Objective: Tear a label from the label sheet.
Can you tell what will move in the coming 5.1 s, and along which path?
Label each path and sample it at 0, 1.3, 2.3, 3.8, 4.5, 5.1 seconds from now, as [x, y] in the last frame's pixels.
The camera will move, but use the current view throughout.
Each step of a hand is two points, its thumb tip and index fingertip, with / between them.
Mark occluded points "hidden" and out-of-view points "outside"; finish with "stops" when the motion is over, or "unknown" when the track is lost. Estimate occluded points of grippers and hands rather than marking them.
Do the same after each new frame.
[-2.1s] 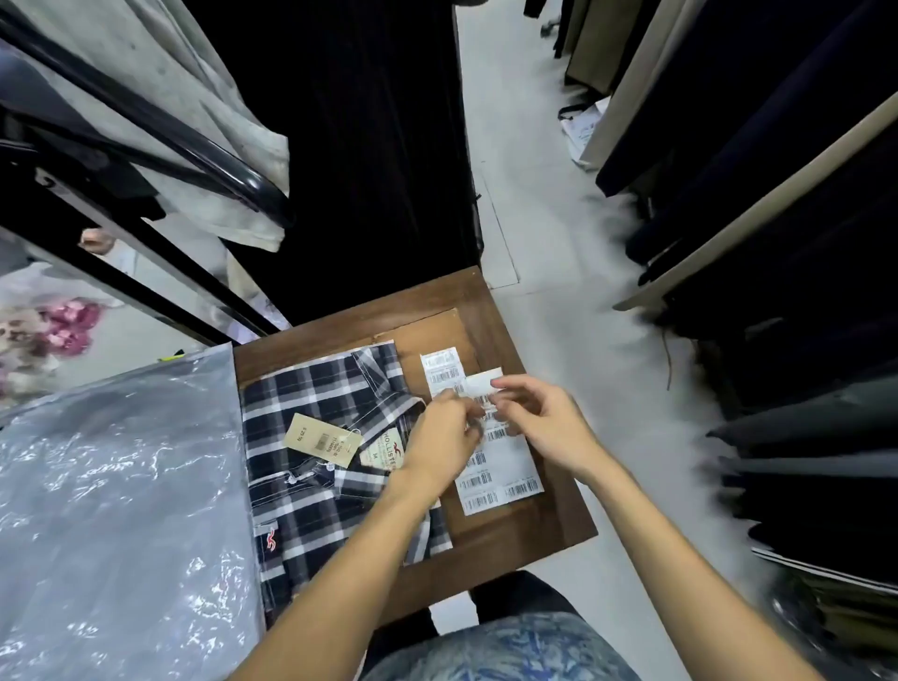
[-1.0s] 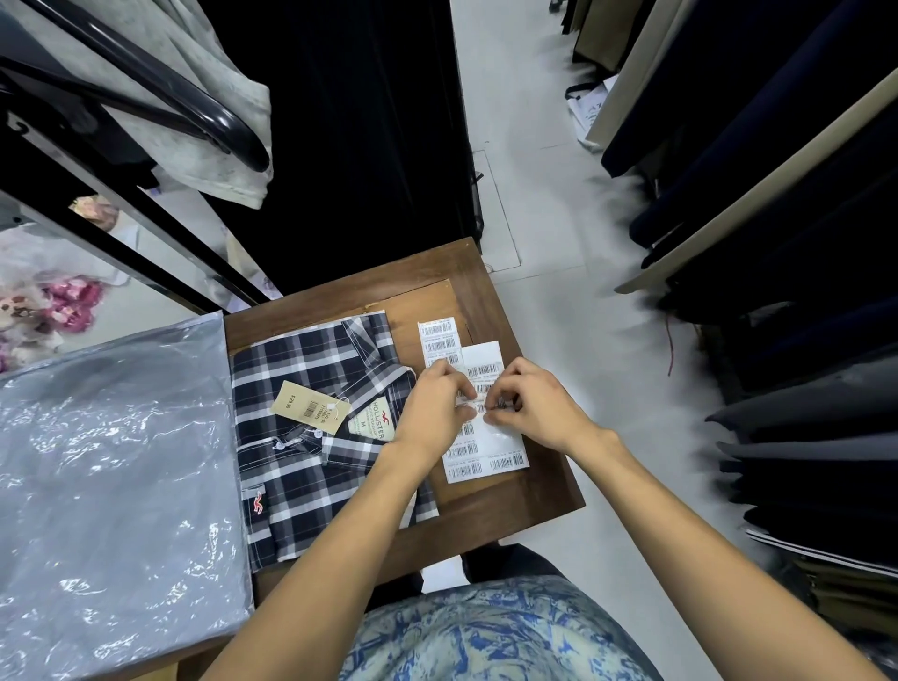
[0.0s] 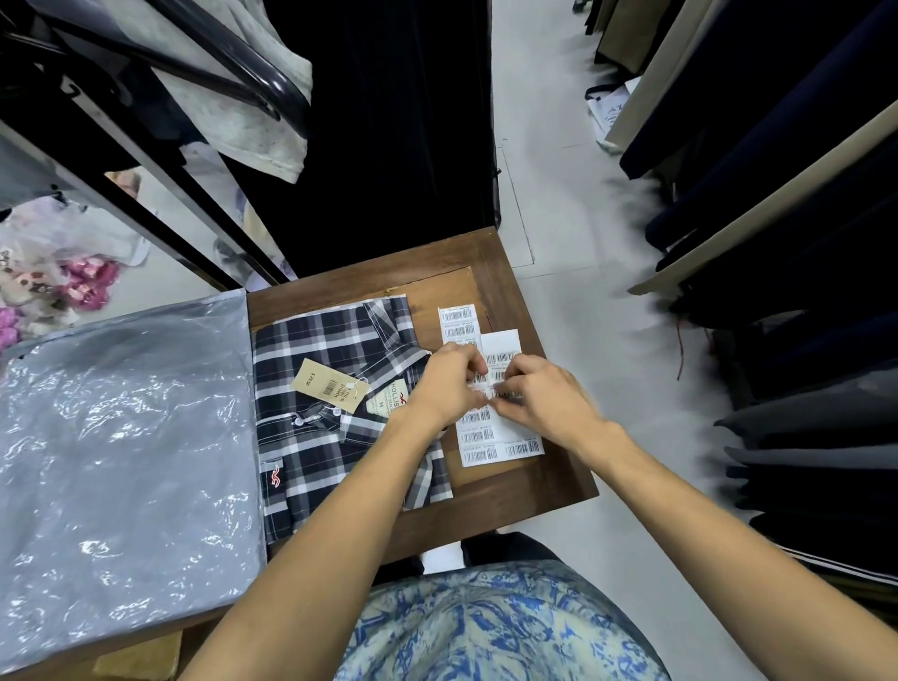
left hand: [482, 400]/[480, 374] [507, 399]/[510, 371] [521, 384]/[510, 379] [508, 398]/[510, 400] [502, 402]/[503, 402] [489, 400]/[488, 399]
right hand: [492, 402]/[498, 392] [525, 399]/[533, 370] [525, 397]/[531, 365] [522, 410]/[516, 384] [506, 412]/[504, 388] [505, 415]/[498, 386]

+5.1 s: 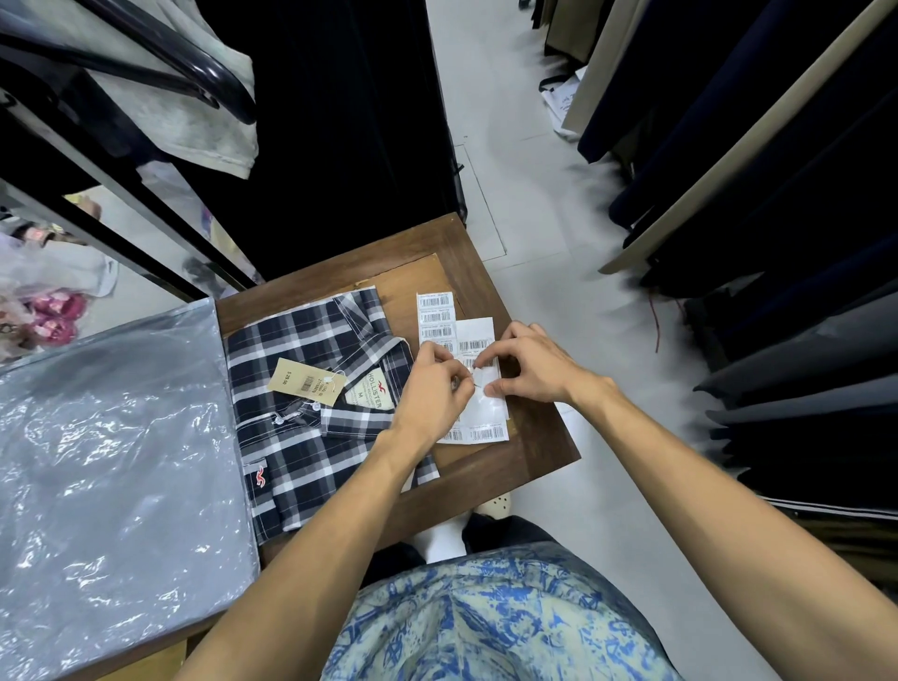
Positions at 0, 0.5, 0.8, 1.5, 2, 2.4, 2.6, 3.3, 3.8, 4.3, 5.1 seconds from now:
white barcode label sheet: [467, 372] [463, 373] [464, 373] [458, 372] [436, 360] [411, 350] [432, 360] [454, 354] [455, 351] [453, 352] [461, 351]
small barcode label: hidden [466, 381] [457, 375] [446, 377] [408, 341] [374, 330] [406, 342] [439, 331] [468, 337] stops
left hand: [466, 378]/[465, 378] [451, 378]/[452, 382] [438, 374]/[439, 380] [434, 369]/[428, 377] [402, 343]/[416, 350] [366, 339]/[376, 325] [424, 368]/[419, 337] [462, 385]/[435, 345] [450, 376]/[453, 348] [449, 373]/[452, 345] [442, 376]/[456, 343]
right hand: [483, 391]/[474, 364] [483, 388]/[472, 362] [484, 387]/[473, 362] [483, 390]/[461, 356] [406, 356]/[401, 332] [386, 326]/[373, 306] [414, 333]/[404, 306] [442, 334]/[446, 308] [470, 346]/[483, 314] [473, 345]/[501, 311] [472, 346]/[471, 341]

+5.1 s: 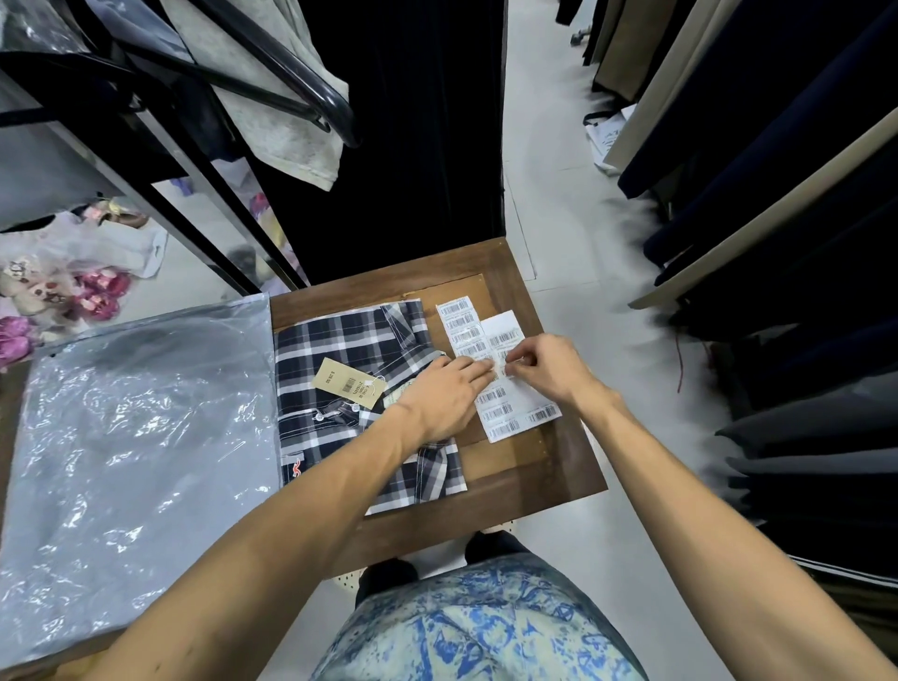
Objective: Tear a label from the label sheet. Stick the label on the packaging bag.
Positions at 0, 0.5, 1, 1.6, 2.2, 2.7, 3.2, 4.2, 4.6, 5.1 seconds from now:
small barcode label: [504, 361] [501, 370] [502, 374] [500, 354] [417, 336] [228, 353] [180, 353] [231, 310] [237, 313] [238, 315]
left hand: [479, 393]/[493, 363] [475, 395]/[490, 366] [483, 388]/[491, 368] [482, 360]/[487, 351] [394, 335]/[393, 332] [211, 357]/[226, 363] [161, 354]/[170, 358] [218, 310]/[212, 329] [220, 311]/[224, 323] [221, 309]/[224, 325]
right hand: [508, 367]/[507, 363] [504, 374]/[507, 371] [506, 383]/[511, 378] [508, 364]/[508, 357] [411, 338]/[410, 333] [240, 354]/[236, 348] [188, 361]/[186, 332] [246, 306]/[263, 292] [249, 312]/[269, 298] [250, 312]/[267, 292]

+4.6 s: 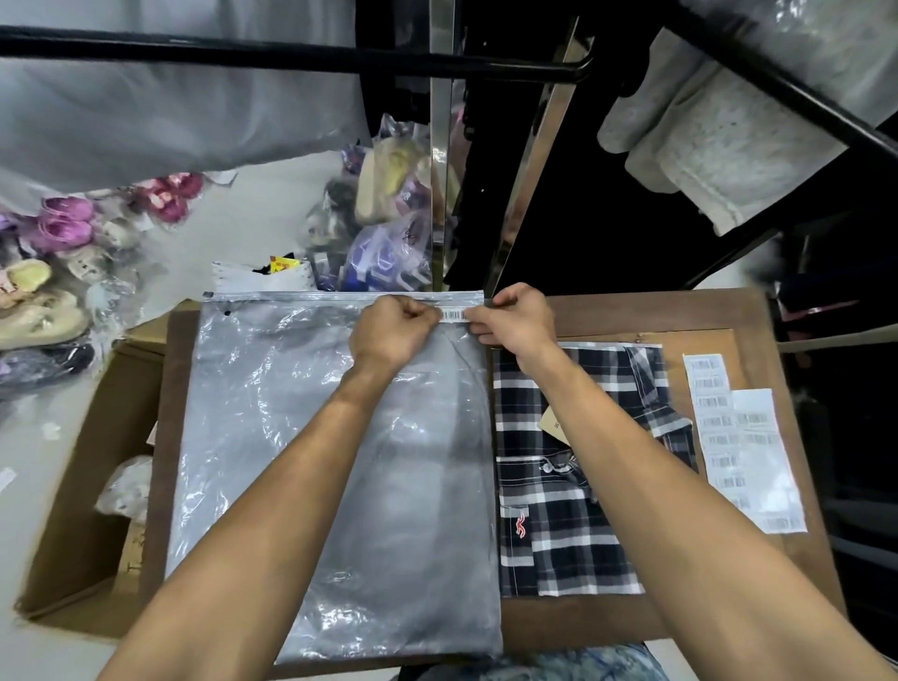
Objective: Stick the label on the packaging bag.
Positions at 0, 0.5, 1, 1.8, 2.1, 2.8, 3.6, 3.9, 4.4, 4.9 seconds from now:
left hand: [437, 308]/[434, 322] [438, 305]/[432, 322] [436, 305]/[430, 321] [437, 312]/[417, 325] [439, 310]/[411, 328] [441, 314]/[415, 335] stops
right hand: [464, 314]/[492, 304] [465, 314]/[491, 295] [464, 309]/[483, 293] [442, 307]/[456, 299] [446, 310]/[462, 299] [440, 320]/[458, 303] [474, 323]/[485, 305] [429, 301]/[460, 298] [460, 301]/[479, 297] [464, 317]/[478, 306]

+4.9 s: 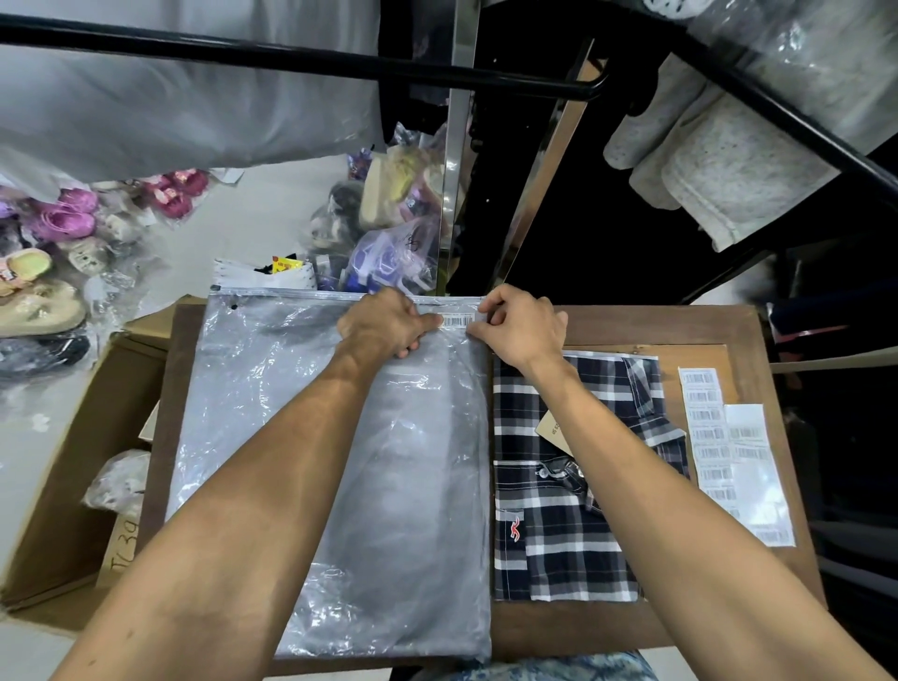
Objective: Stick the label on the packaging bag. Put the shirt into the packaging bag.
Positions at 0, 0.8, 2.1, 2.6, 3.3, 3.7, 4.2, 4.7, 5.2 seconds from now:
small barcode label: [456, 322] [448, 668] stops
translucent gray packaging bag: [338, 462] [324, 486] [270, 507] [302, 518] [295, 532] [304, 532] [302, 518] [300, 509] [290, 522]
folded plaid shirt: [588, 473] [592, 480] [590, 502] [595, 502] [575, 488] [522, 484] [522, 479] [532, 486] [519, 479]
left hand: [441, 315]/[418, 341] [438, 348]/[413, 344] [472, 472]/[429, 451] [451, 480]/[442, 490] [445, 502]/[436, 514] [462, 519]/[455, 524] [448, 512]/[443, 518] [439, 504]/[431, 513] [457, 485]/[445, 503]
right hand: [467, 321]/[481, 310] [508, 373]/[498, 364] [529, 485]/[524, 446] [520, 472]/[485, 455] [505, 417]/[501, 401] [484, 382]/[490, 392] [513, 404]/[532, 371] [578, 446]/[576, 378] [582, 474]/[592, 438]

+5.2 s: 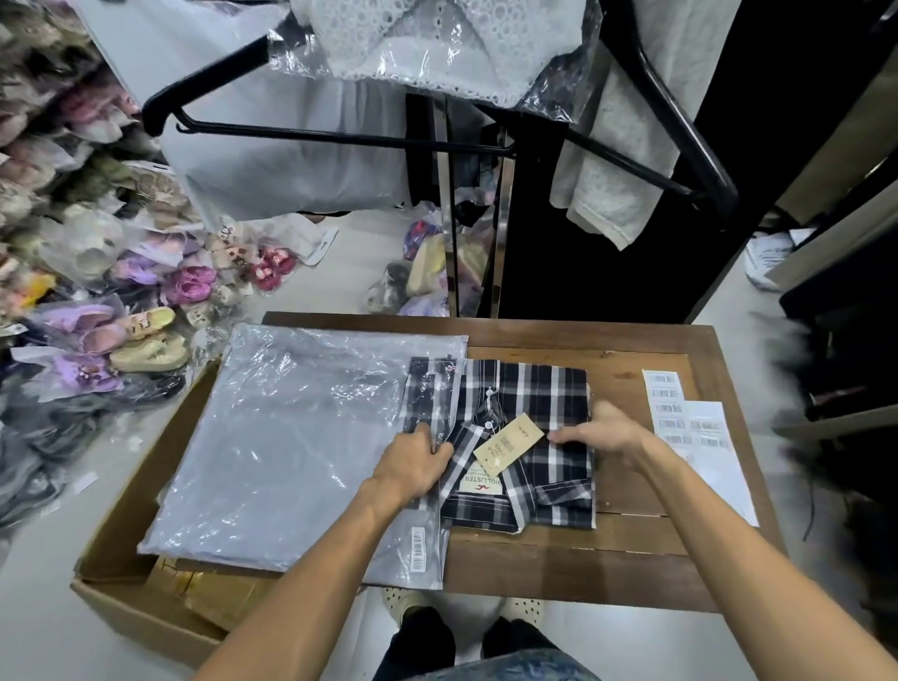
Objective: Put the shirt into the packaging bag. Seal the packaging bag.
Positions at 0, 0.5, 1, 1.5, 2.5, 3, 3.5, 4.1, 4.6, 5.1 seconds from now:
folded plaid shirt: [498, 442] [501, 444] [448, 438] [419, 440] [348, 431] [313, 431] [311, 421] stops
left hand: [446, 439]/[436, 453] [450, 428]/[444, 438] [456, 429]/[444, 441] [454, 431]/[444, 446] [461, 438]/[443, 446] [458, 435]/[440, 439] [430, 382]/[439, 360] [435, 376]/[452, 339] [425, 391]/[457, 338] [429, 387]/[455, 335]
right hand: [549, 438]/[565, 420] [569, 450]/[575, 440] [516, 446]/[517, 431] [499, 451]/[507, 420] [496, 375]/[463, 384] [484, 354]/[422, 382] [476, 346]/[472, 352] [460, 339]/[455, 354] [460, 362]/[461, 370] [452, 417]/[448, 426]

